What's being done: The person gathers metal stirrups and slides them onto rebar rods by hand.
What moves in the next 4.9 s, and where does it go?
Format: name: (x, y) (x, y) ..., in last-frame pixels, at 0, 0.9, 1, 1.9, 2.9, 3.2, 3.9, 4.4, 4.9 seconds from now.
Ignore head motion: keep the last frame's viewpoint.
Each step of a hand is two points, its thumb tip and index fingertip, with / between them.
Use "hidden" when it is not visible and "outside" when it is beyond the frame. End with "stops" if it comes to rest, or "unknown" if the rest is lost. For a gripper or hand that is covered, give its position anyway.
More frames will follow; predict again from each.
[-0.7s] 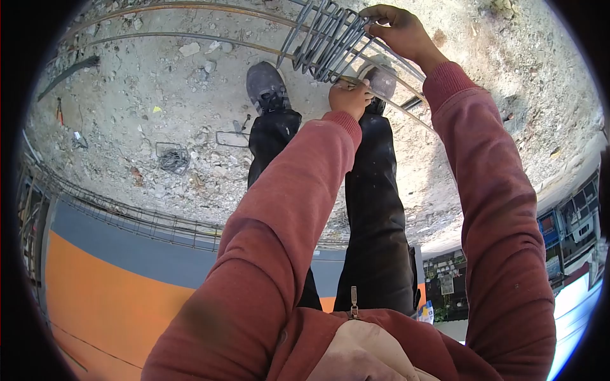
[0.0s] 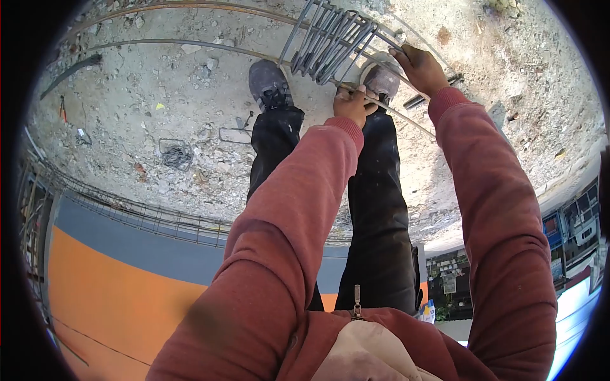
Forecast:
larger bunch of metal stirrups: (325, 42) (325, 42) (325, 42) (318, 39) (318, 33) (318, 32) (372, 70) (435, 116) (432, 114)
smaller bunch of metal stirrups: hidden hidden hidden (370, 57) (475, 148) (480, 154) stops
left hand: (365, 87)/(364, 87) (355, 91)/(355, 91) (352, 91)/(352, 90) (331, 99)/(346, 55) (325, 87)/(338, 44) (315, 61)/(306, 26) (383, 86)/(383, 82) (429, 130)/(427, 114) (373, 152)/(372, 128)
right hand: (391, 53)/(406, 61) (422, 77)/(429, 77) (434, 87)/(440, 83) (367, 68)/(365, 71) (469, 154)/(478, 164) (437, 135)/(455, 131) (393, 90)/(386, 88) (459, 147)/(463, 146) (466, 163)/(466, 165)

